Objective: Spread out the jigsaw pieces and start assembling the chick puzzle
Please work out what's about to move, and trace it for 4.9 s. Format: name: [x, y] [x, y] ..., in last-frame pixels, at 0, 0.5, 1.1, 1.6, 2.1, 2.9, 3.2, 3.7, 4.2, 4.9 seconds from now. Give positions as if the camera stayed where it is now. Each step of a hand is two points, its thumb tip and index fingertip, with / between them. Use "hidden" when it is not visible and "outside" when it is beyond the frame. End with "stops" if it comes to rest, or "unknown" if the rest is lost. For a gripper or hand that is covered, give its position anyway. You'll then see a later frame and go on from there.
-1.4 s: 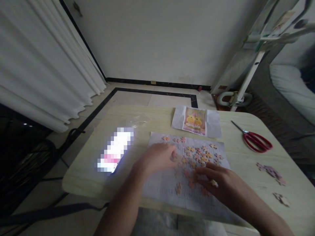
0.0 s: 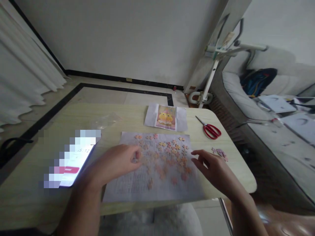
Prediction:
left hand: [138, 162]/[136, 162] [151, 130]/[152, 128] [129, 121]/[139, 115] [137, 116]/[141, 113] [130, 127]/[142, 115] [136, 130]/[145, 119] [133, 129]/[144, 119] [132, 124]/[142, 119] [131, 127]/[142, 118] [132, 125]/[141, 118]
right hand: [193, 159]/[191, 156] [180, 171]/[174, 171] [140, 189]/[138, 194] [138, 189]/[139, 197] [172, 175]/[168, 173] [189, 152]/[186, 148] [189, 151]/[186, 148] [185, 165]/[182, 164] [178, 168]/[176, 171] [169, 170]/[170, 175]

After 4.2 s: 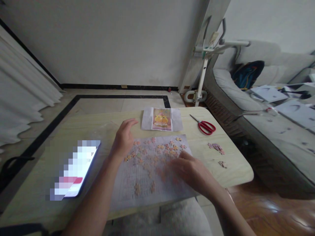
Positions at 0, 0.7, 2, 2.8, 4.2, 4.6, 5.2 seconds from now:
left hand: [128, 133]/[138, 123] [129, 130]/[137, 123] [130, 125]/[132, 121] [127, 126]/[131, 122] [142, 138]/[146, 137] [146, 142]/[148, 141] [145, 143]/[143, 145]
right hand: [177, 166]/[175, 170] [169, 169]/[170, 174] [166, 172]/[169, 177] [161, 169]/[161, 172] unknown

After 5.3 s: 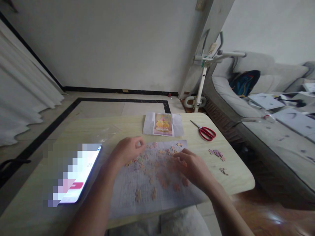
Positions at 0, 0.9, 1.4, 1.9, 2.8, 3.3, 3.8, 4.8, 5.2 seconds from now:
small jigsaw piece: hidden hidden hidden hidden [170, 151] [159, 147] [154, 141] [157, 145] [157, 145]
right hand: [177, 160]/[172, 158] [171, 162]/[167, 162] [169, 162]/[171, 164] [169, 162]/[166, 157] [171, 155]/[170, 150] [161, 149]/[159, 147] [167, 163]/[162, 163] [163, 147]/[165, 149] [163, 147]/[164, 146]

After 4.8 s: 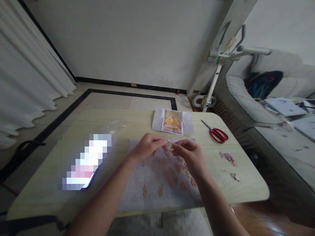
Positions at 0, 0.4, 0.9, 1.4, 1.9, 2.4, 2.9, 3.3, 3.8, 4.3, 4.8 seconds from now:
small jigsaw piece: [168, 142] [168, 142] [156, 132] hidden hidden hidden hidden hidden hidden hidden hidden
small jigsaw piece: [173, 144] [174, 143] [181, 150] hidden hidden hidden hidden hidden hidden hidden hidden
left hand: [166, 141]/[166, 150] [167, 142]/[166, 152] [156, 132]/[157, 137] [151, 129]/[151, 129] [152, 133]/[153, 131] [153, 153]/[152, 154] [144, 170]/[144, 169] [146, 169]/[142, 164] [147, 130]/[149, 126] [140, 130]/[149, 122] [144, 128]/[148, 125]
right hand: [173, 145]/[175, 147] [174, 145]/[175, 144] [180, 151]/[181, 152] [176, 162]/[174, 163] [185, 158]/[182, 155] [189, 157]/[186, 156] [192, 156]/[189, 156] [201, 157]/[199, 157] [207, 160]/[203, 160] [199, 152]/[196, 152] [195, 149]/[191, 148]

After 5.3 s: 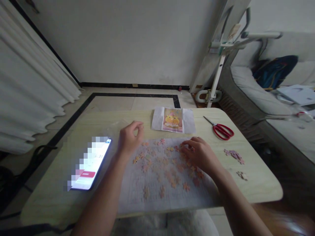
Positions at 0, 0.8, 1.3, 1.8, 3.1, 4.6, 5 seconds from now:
left hand: [141, 127]/[144, 124] [141, 129]/[143, 129] [143, 131]/[145, 131] [147, 134]/[148, 134] stops
right hand: [183, 147]/[182, 146] [193, 143]/[191, 141] [192, 144]/[191, 143] [193, 143]/[191, 143] [232, 165]/[226, 167] [228, 166]/[222, 168] [207, 171]/[203, 167]

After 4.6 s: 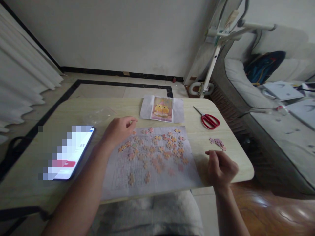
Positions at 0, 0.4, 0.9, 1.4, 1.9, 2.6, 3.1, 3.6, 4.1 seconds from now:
right hand: [211, 152]/[206, 154] [191, 157]/[188, 154] [165, 165]/[162, 169] [161, 162]/[158, 165] [158, 160]/[154, 162] [188, 167]/[181, 167] [181, 158]/[177, 156] [180, 157]/[177, 156] [187, 152]/[189, 150]

